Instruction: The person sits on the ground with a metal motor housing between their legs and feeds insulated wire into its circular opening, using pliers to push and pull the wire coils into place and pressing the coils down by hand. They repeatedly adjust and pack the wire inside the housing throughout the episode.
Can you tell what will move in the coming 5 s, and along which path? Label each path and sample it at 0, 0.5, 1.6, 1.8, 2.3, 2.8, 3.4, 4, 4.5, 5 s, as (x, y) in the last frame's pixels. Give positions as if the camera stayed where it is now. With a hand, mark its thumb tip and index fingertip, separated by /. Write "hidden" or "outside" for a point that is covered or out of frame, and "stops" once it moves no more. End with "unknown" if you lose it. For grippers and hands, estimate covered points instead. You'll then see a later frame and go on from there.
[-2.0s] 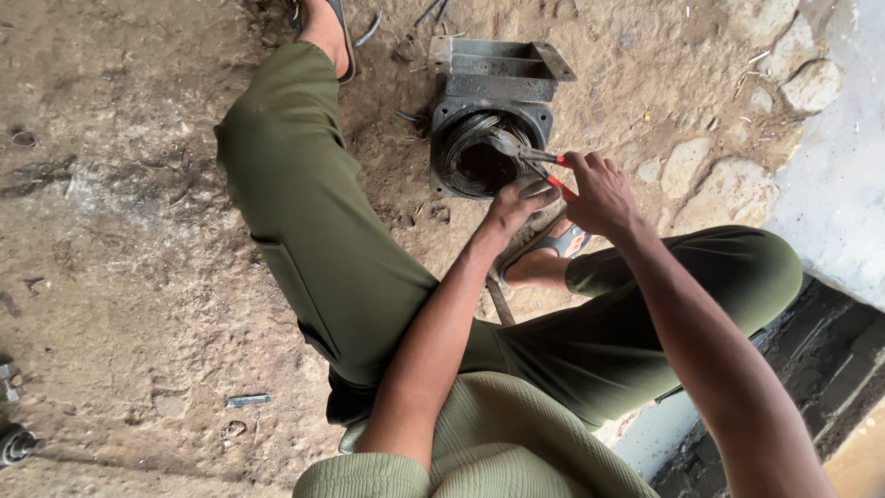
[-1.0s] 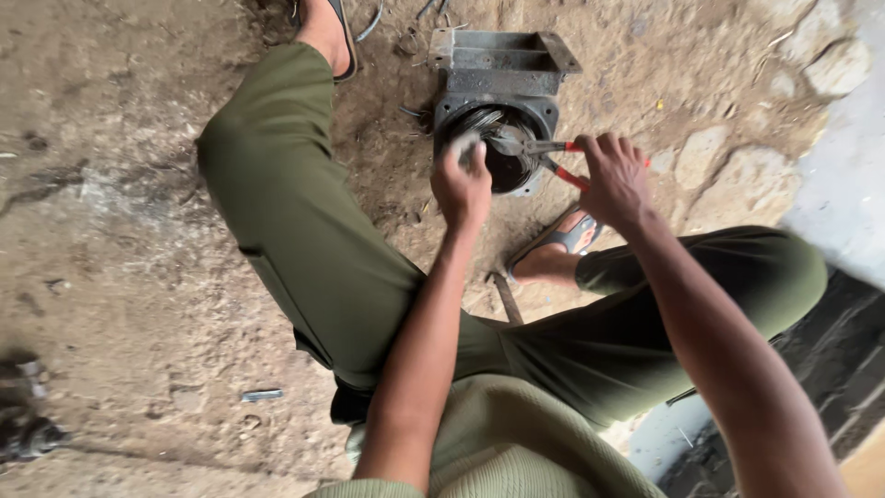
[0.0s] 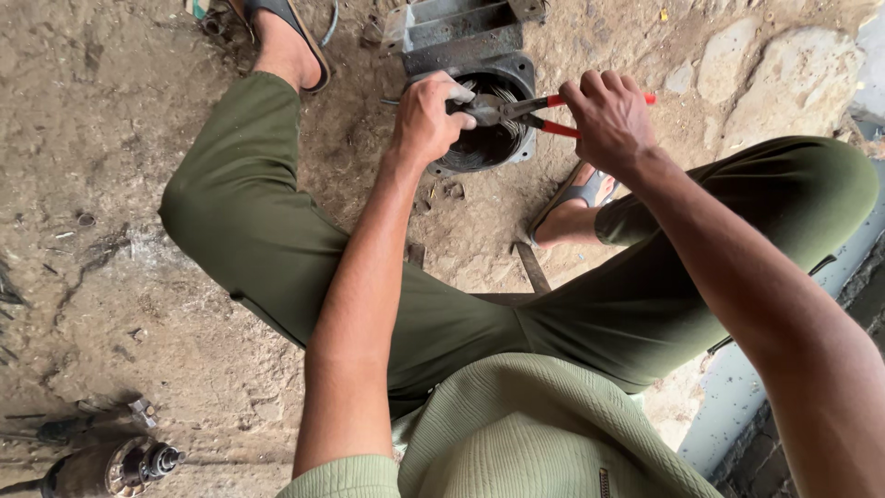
red-handled pliers: (519, 112) (537, 75) (521, 94) (508, 117) (494, 161) (493, 156) (490, 154) (485, 177) (470, 181) (469, 188)
coiled wire bundle: (495, 108) (486, 108) (469, 99) (469, 99) (469, 99) (469, 99) (468, 102) stops
left hand: (473, 123)/(469, 96) (452, 116)/(445, 87) (342, 65)/(326, 53) (407, 122)/(398, 115) (428, 151)/(423, 150) (431, 160)/(428, 162) (417, 150)/(417, 155) (412, 154)/(412, 162) stops
right hand: (592, 125)/(570, 93) (582, 122)/(576, 73) (575, 136)/(562, 82) (570, 147)/(549, 102) (534, 192)/(529, 156) (528, 187)/(532, 159) (526, 188)/(528, 155) (499, 211)/(501, 196) (494, 215)/(489, 209) (482, 217)/(484, 216)

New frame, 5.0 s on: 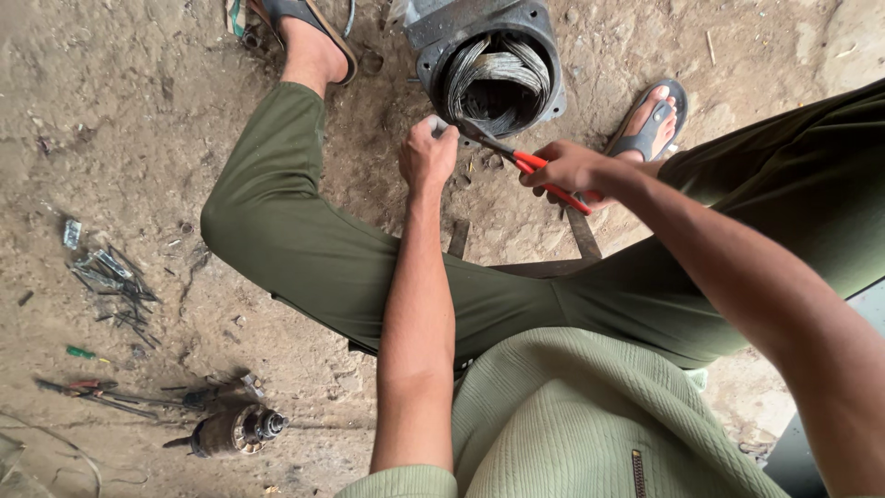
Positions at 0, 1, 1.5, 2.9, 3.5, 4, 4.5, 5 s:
red-handled pliers: (510, 154) (498, 164) (495, 163) (499, 171) (497, 174) (508, 180) stops
left hand: (448, 132)/(449, 140) (449, 130)/(451, 138) (447, 107)/(448, 142) (472, 118)/(464, 133) (434, 112)/(431, 125) (435, 123)/(432, 122) (415, 144)/(415, 144) (385, 165)/(393, 174)
right hand: (526, 183)/(531, 181) (504, 192)/(515, 193) (503, 195)/(514, 190) (502, 202)/(516, 194) (512, 209)/(527, 187) (539, 208)/(550, 184) (538, 203)/(547, 180) (541, 202)/(545, 178)

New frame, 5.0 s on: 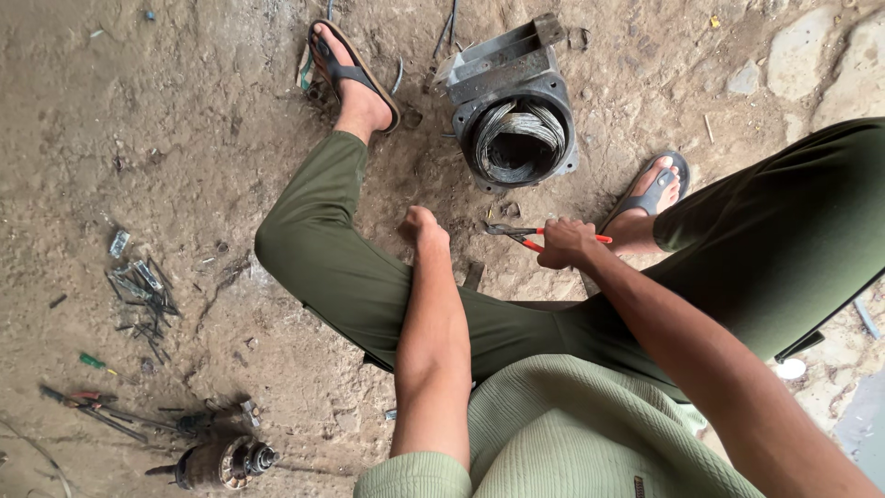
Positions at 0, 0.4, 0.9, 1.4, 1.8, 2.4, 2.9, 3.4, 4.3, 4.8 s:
red-handled pliers: (519, 234) (525, 239) (527, 229) (532, 224) (521, 226) (502, 243) stops
left hand: (410, 210)/(416, 219) (413, 198)/(409, 221) (441, 138)/(445, 147) (438, 66)/(435, 69) (444, 14)/(452, 12) (434, 15)/(443, 16) (496, 9)/(486, 2) (487, 62)/(474, 46) (497, 56)/(480, 39) (500, 84)/(494, 31)
right hand: (548, 256)/(554, 235) (551, 260)/(557, 235) (555, 245)/(556, 218) (557, 245)/(557, 210) (533, 254)/(536, 212) (510, 241)/(517, 228) (579, 110)/(579, 113) (582, 104)/(593, 106) (539, 182)/(540, 155) (522, 227)/(530, 195)

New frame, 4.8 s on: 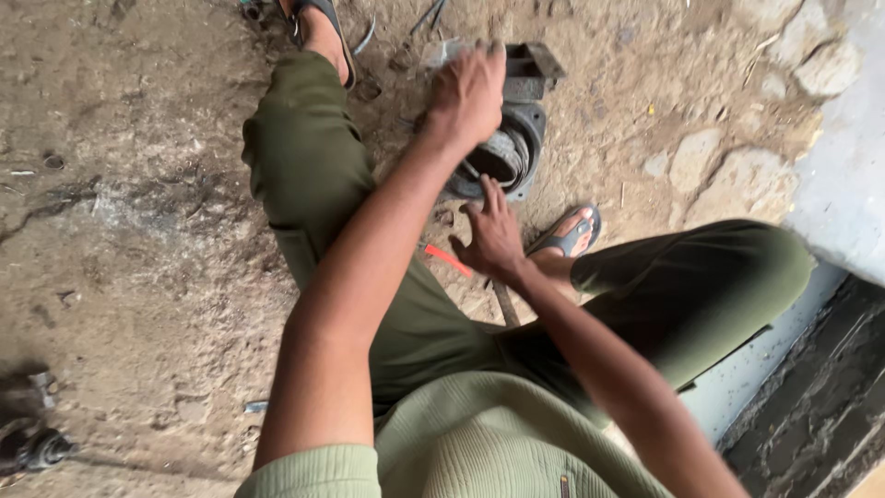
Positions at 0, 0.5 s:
right hand: (455, 240)/(470, 210) (458, 212)/(474, 177)

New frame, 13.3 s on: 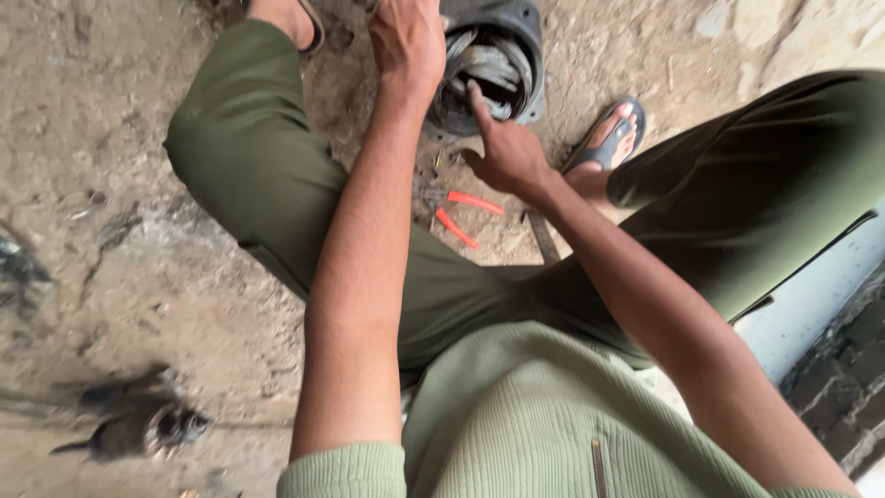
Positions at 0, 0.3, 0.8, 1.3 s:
right hand: (468, 153)/(481, 78) (475, 144)/(493, 73) (474, 121)/(485, 70) (443, 94)/(469, 80)

